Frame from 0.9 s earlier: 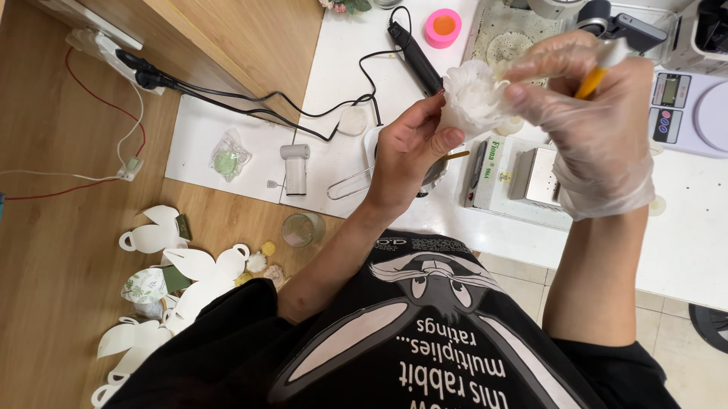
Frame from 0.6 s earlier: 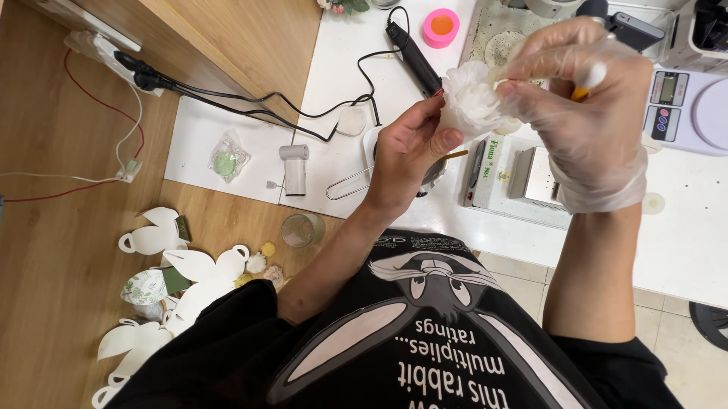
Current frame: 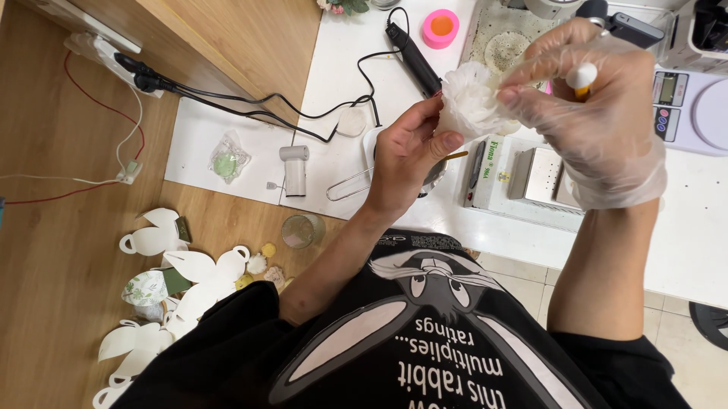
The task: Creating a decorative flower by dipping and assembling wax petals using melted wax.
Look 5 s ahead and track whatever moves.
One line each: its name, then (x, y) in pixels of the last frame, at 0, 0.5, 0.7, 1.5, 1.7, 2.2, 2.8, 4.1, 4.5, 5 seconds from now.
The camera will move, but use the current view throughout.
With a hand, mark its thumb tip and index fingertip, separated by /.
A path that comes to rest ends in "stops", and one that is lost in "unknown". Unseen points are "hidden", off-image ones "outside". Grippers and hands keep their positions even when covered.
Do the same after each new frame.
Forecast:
white wax flower: (473, 100) (466, 98) (457, 94) (467, 97) (462, 90) (461, 88) (426, 68) (450, 108) (460, 114) (467, 126)
yellow-handled brush with white tip: (581, 86) (624, 75) (567, 121) (509, 129) (513, 128) (523, 128) (489, 141) (496, 147) (504, 156) (591, 99)
left hand: (456, 138)/(455, 94) (441, 126)/(458, 98) (424, 118)/(452, 94) (425, 116)/(463, 104) (426, 114)/(455, 104) (430, 110)/(458, 88) (412, 96)/(426, 81) (436, 140)/(425, 99) (443, 146)/(434, 92) (446, 158)/(455, 101)
right hand: (501, 107)/(511, 83) (535, 56)/(549, 15) (493, 120)/(516, 73) (448, 135)/(453, 97) (447, 132)/(454, 92) (468, 117)/(468, 87) (434, 131)/(441, 117) (430, 149)/(447, 101) (439, 153)/(456, 113) (527, 95)/(517, 103)

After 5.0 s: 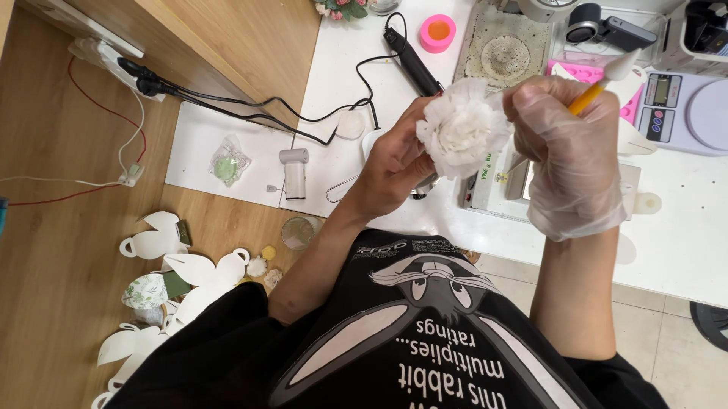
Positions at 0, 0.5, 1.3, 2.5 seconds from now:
white wax flower: (464, 127) (473, 134) (457, 113) (458, 118)
yellow-handled brush with white tip: (586, 99) (592, 82) (526, 132) (519, 160)
left hand: (444, 159)/(452, 103) (447, 164)/(461, 127) (443, 146)/(447, 98) (456, 160)/(453, 117)
right hand: (522, 95)/(513, 104) (525, 84)/(518, 90) (469, 147)/(475, 107) (457, 151)/(468, 116)

